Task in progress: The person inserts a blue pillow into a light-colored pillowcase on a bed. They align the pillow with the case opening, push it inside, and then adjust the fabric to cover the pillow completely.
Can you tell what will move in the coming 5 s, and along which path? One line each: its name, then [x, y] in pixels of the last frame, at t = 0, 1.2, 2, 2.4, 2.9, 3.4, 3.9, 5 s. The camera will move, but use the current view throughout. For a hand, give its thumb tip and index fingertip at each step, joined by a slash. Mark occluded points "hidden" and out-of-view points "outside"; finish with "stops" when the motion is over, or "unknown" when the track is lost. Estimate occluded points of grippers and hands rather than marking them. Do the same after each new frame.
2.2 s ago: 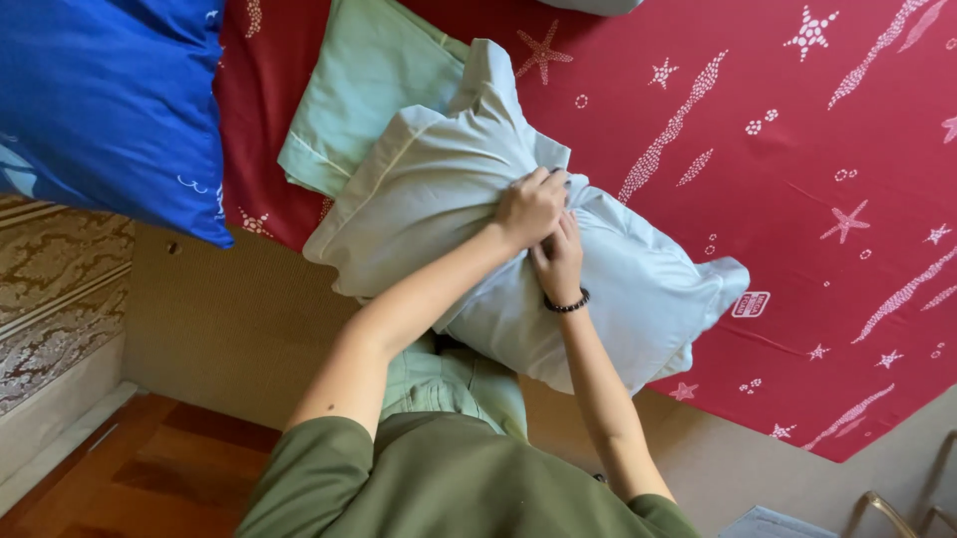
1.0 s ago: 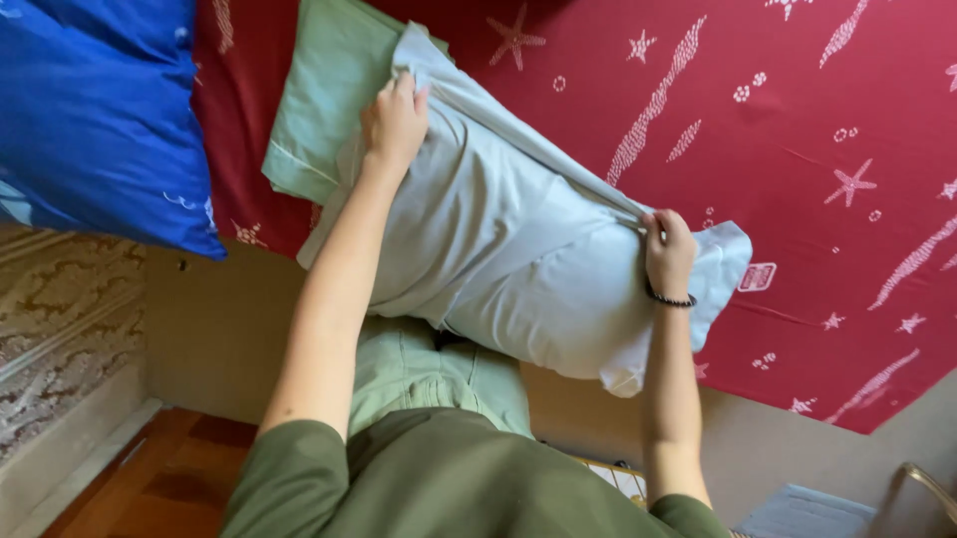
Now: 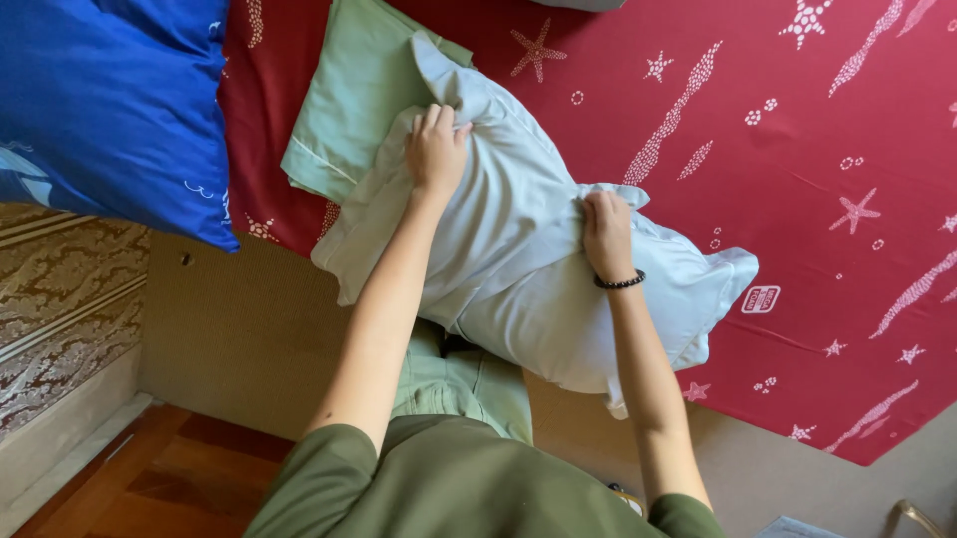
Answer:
pillow in light grey pillowcase: [520, 247] [523, 226] [468, 223] [421, 201] [444, 212] [449, 223] [444, 246] [445, 299]
left hand: [471, 126]/[453, 124] [487, 344]/[472, 319] [417, 277]/[415, 271] [406, 318]/[410, 307] [434, 331]/[442, 318] [506, 309]/[502, 292] [481, 362]/[467, 350] [533, 400]/[527, 395]
right hand: [590, 205]/[592, 199] [551, 316]/[564, 294] [489, 291]/[502, 282] [491, 276]/[475, 258] [548, 342]/[549, 326] [539, 337]/[533, 328] [542, 329]/[554, 323] [562, 405]/[561, 394]

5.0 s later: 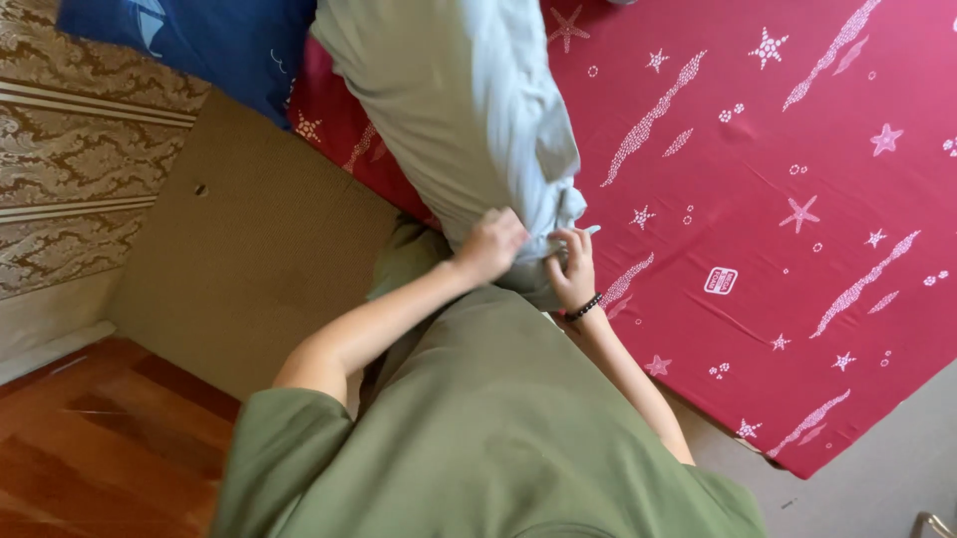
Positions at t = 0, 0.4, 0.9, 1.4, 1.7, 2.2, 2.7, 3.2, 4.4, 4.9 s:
pillow in light grey pillowcase: [464, 120] [530, 117] [583, 133] [570, 98] [549, 60] [512, 36] [527, 67] [517, 66] [579, 119] [622, 105]
left hand: [526, 236]/[520, 237] [558, 240]/[560, 232] [499, 213]/[491, 212] [524, 195]/[505, 164] [514, 167]/[509, 154] [500, 178]/[501, 159] [469, 150]/[465, 142] [436, 209]/[431, 200] [422, 114]/[445, 106] outside
right hand: [549, 255]/[550, 237] [619, 224]/[612, 214] [517, 257]/[532, 210] [560, 230]/[558, 214] [541, 202]/[547, 185] [523, 175]/[525, 167] [541, 195]/[537, 186] [518, 215]/[520, 210] [536, 286]/[542, 274] [676, 251]/[684, 239]

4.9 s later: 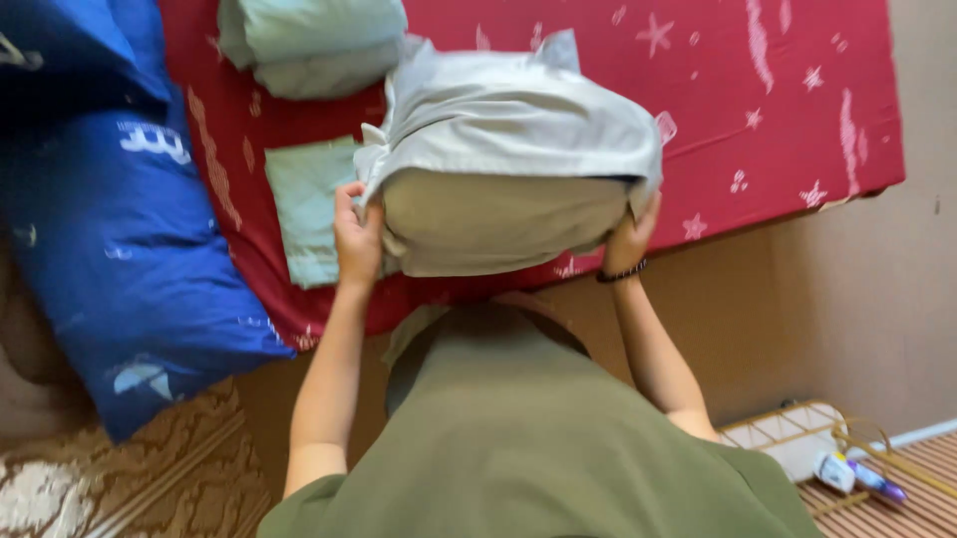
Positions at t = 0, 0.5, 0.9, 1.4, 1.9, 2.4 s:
pillow in light grey pillowcase: [511, 164] [491, 111] [468, 105] [435, 65] [485, 116] [474, 129]
left hand: [374, 206]/[368, 191] outside [213, 31]/[227, 17] outside outside [94, 16]/outside
right hand: [642, 193]/[637, 181] [778, 45]/[734, 30] [765, 38]/[721, 23] [748, 39]/[730, 13] [748, 35]/[707, 25] [637, 228]/[624, 205]

